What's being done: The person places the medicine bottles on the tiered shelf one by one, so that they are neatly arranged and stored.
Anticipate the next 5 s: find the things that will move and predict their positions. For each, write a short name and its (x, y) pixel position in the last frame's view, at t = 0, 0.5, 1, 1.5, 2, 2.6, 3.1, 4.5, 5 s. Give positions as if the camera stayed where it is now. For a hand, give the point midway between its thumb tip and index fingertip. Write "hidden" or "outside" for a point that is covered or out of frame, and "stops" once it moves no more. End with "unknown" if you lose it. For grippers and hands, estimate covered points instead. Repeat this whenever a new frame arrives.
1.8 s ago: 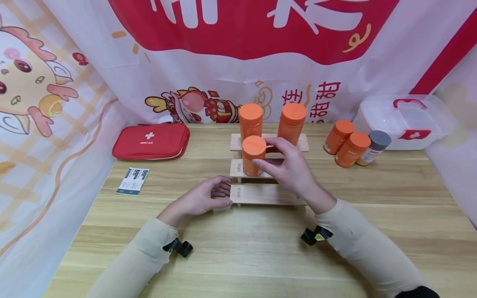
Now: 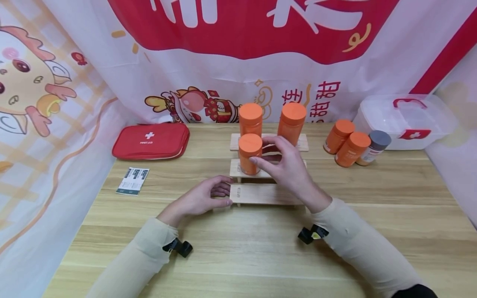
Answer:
right hand: (251, 151) (272, 155) (299, 153) (326, 148) (356, 148) (381, 147) (383, 144) (372, 139) unknown

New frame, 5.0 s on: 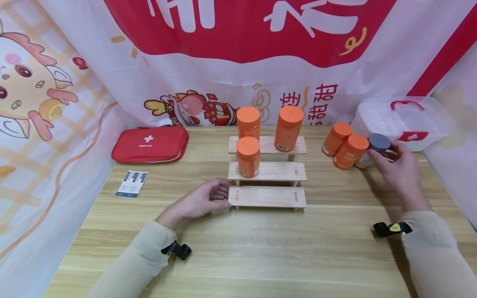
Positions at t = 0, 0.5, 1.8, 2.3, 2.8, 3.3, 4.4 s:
gray-capped medicine bottle: hidden hidden (394, 158) (380, 156) (355, 154) (335, 152) (292, 155)

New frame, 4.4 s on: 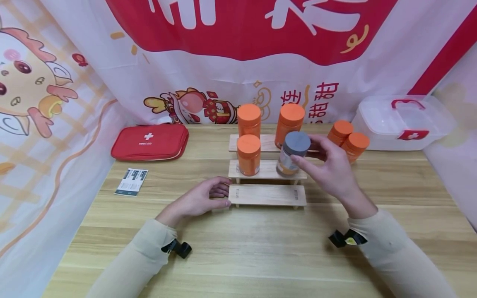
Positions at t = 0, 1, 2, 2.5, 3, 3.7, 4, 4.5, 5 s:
right hand: (294, 149) (288, 150) (326, 147) (359, 148) (366, 146) (353, 141) (353, 142) (353, 144) (353, 147)

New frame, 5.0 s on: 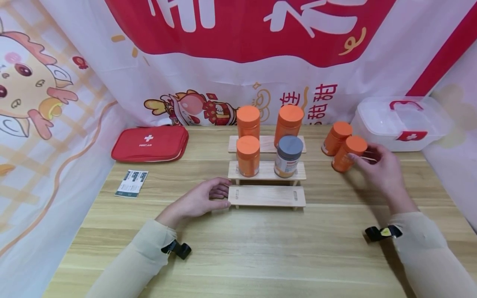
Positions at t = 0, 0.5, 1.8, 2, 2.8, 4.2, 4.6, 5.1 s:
orange medicine bottle: (350, 154) (353, 157) (341, 171) (334, 174) (303, 184) (252, 185) stops
right hand: (351, 148) (355, 152) (343, 168) (337, 172) (306, 181) (253, 183) stops

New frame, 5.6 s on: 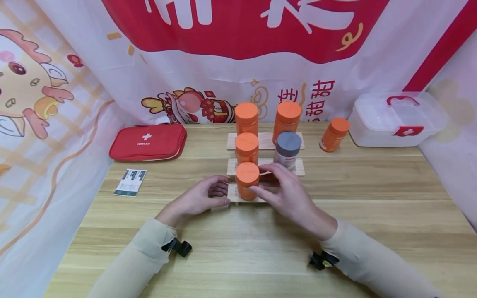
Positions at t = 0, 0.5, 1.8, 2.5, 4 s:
right hand: (251, 180) (268, 184) (329, 151) (342, 133) (333, 127)

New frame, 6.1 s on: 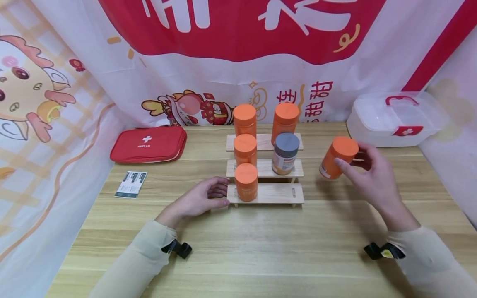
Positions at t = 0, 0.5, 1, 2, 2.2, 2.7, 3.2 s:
orange medicine bottle: (338, 157) (327, 170) (308, 180) (287, 182) stops
right hand: (338, 150) (327, 164) (308, 175) (284, 179) stops

